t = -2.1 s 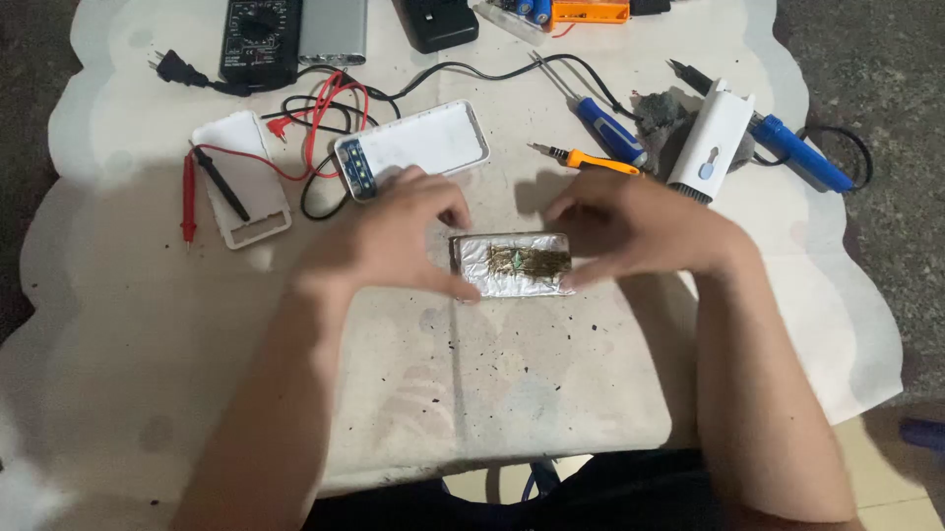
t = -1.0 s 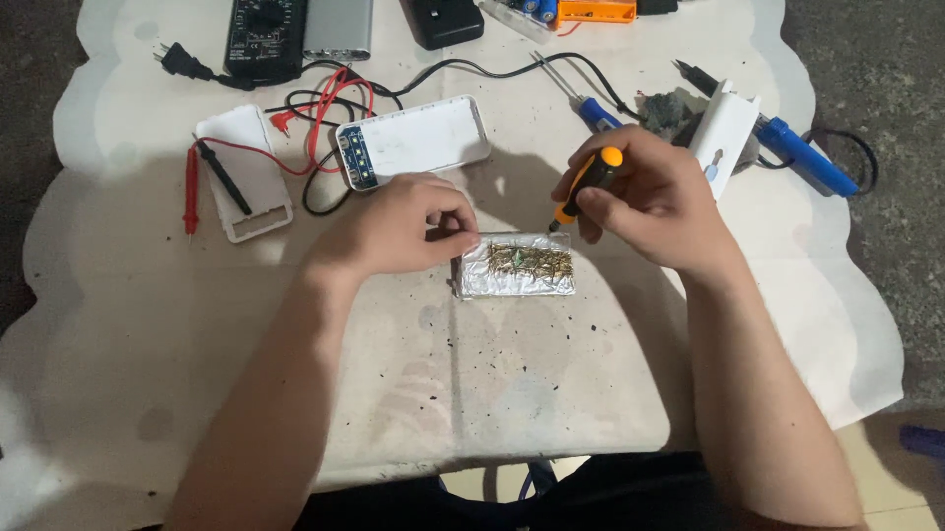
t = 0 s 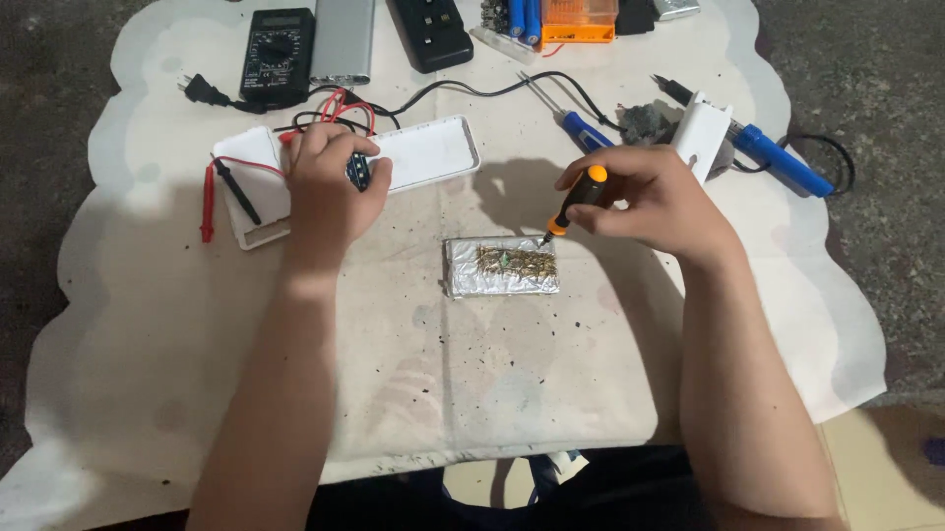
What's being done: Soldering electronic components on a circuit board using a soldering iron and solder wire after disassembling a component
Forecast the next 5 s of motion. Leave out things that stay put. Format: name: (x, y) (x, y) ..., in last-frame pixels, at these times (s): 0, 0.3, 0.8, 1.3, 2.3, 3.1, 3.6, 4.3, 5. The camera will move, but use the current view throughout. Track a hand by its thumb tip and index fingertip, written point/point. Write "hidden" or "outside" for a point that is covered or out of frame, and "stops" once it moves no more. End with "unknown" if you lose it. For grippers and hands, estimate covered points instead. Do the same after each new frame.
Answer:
orange and black screwdriver: (574, 202) (575, 191) (584, 182) (566, 198) (567, 202) (553, 206) (548, 208) (545, 208) (554, 218)
right hand: (570, 219)/(564, 186) (570, 202)/(566, 176) (577, 177)/(577, 164) (553, 198)/(557, 179) (552, 201)/(559, 185) (535, 204)/(542, 186) (531, 202)/(542, 195) (532, 206)/(540, 195) (534, 213)/(550, 211)

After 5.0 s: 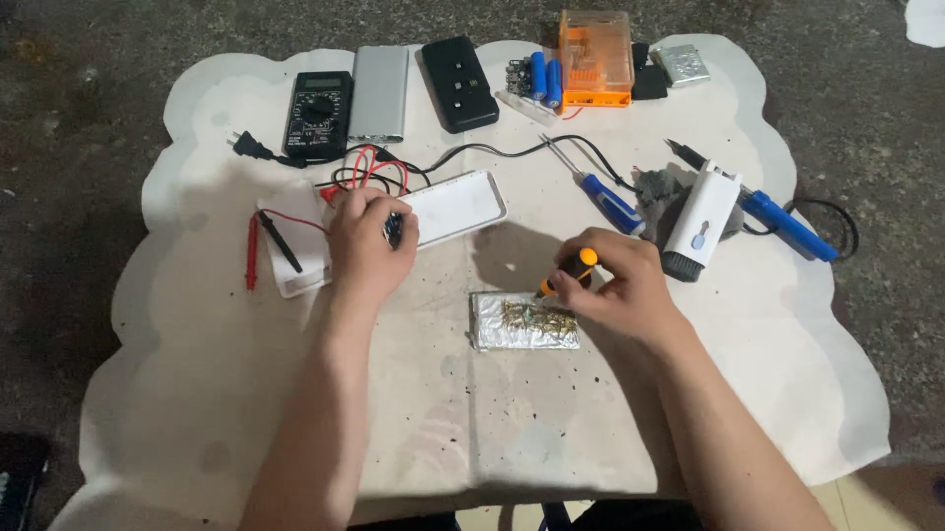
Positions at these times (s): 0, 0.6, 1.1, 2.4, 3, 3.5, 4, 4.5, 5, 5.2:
orange and black screwdriver: (565, 274) (560, 270) (547, 261) (553, 270) (547, 271) (546, 268) (543, 265) (530, 253) (532, 258) (537, 253)
left hand: (409, 219)/(405, 214) (411, 213)/(406, 211) (411, 217)/(398, 217) (418, 214)/(402, 211) (419, 214)/(399, 211) (423, 215)/(401, 209) (423, 212)/(402, 209) (422, 215)/(401, 210) (430, 233)/(416, 212) (500, 324)/(483, 253)
right hand: (548, 270)/(561, 268) (538, 269)/(550, 260) (533, 257)/(536, 251) (544, 261)/(548, 257) (541, 263)/(541, 260) (538, 263)/(539, 258) (534, 263)/(538, 256) (522, 251)/(520, 238) (523, 257)/(525, 241) (532, 250)/(531, 237)

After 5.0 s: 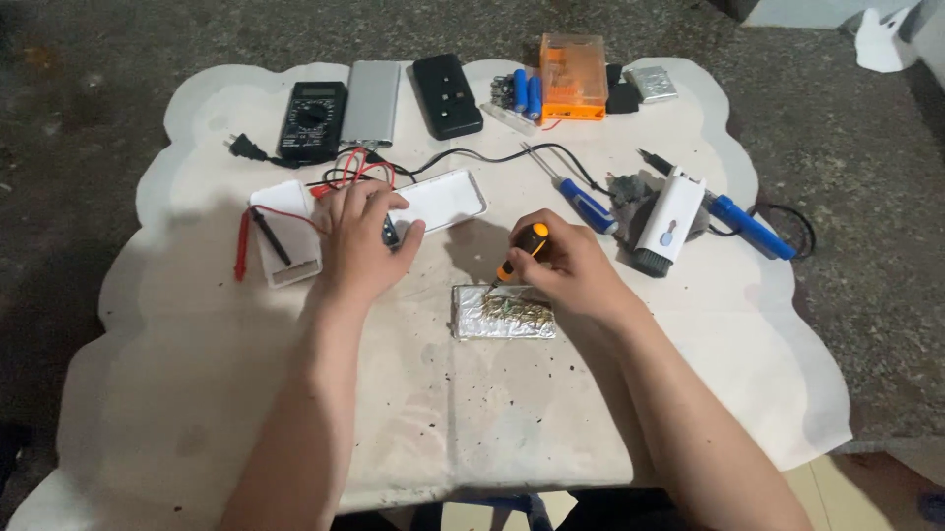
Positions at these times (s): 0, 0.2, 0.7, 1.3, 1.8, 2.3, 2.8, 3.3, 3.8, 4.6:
orange and black screwdriver: (518, 257) (524, 251) (532, 238) (535, 230) (548, 218) (549, 216) (548, 216) (545, 221) stops
silver foil battery pack: (503, 313) (503, 313) (510, 296) (512, 290) (510, 273) (512, 274) (513, 273) (522, 271) stops
left hand: (418, 231)/(404, 209) (486, 322)/(471, 251) (484, 321)/(470, 253) (489, 310)/(472, 248) (480, 275)/(477, 242) (480, 280)/(470, 244) (482, 277)/(472, 246) (461, 264)/(466, 264) (467, 266)/(463, 260) (470, 264)/(466, 257)
right hand: (509, 255)/(512, 239) (519, 248)/(518, 236) (528, 236)/(526, 223) (529, 229)/(533, 215) (546, 212)/(550, 198) (546, 212)/(550, 196) (547, 214)/(550, 201) (547, 216)/(550, 203) stops

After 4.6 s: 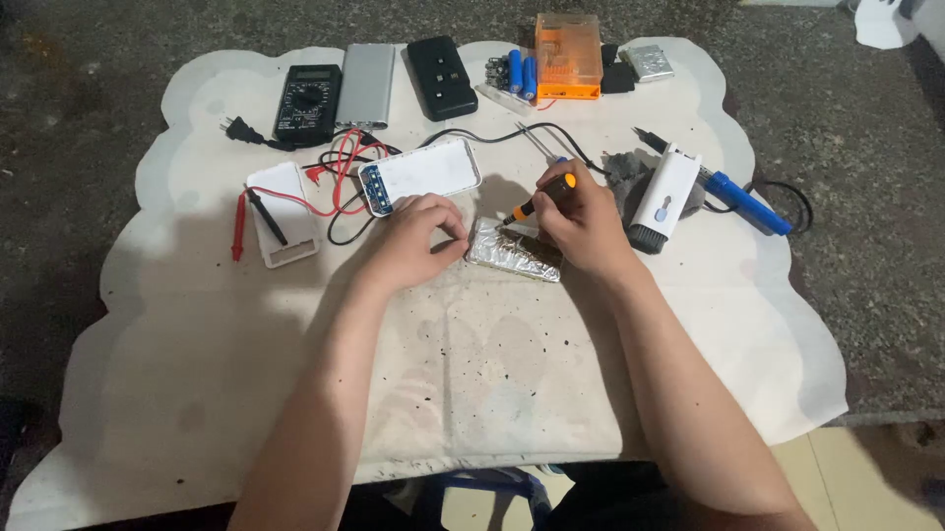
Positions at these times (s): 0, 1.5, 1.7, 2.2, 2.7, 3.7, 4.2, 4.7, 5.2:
left hand: (463, 246)/(459, 239) (496, 287)/(472, 215) (496, 282)/(474, 219) (487, 279)/(478, 222) stops

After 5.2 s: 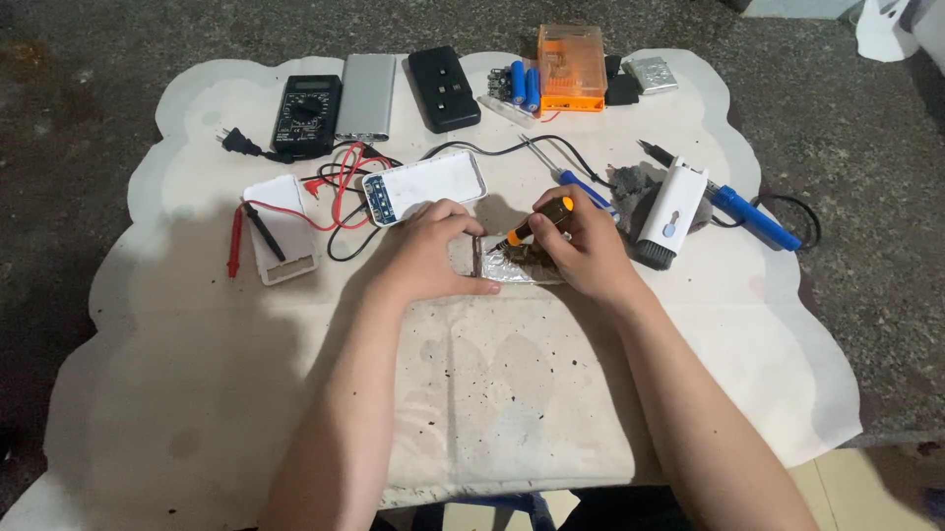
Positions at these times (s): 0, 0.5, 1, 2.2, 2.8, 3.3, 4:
right hand: (536, 217)/(538, 205) (536, 218)/(538, 205) (539, 219)/(539, 206) (534, 222)/(536, 209) (531, 228)/(540, 205) (525, 239)/(534, 214) (522, 237)/(531, 211)

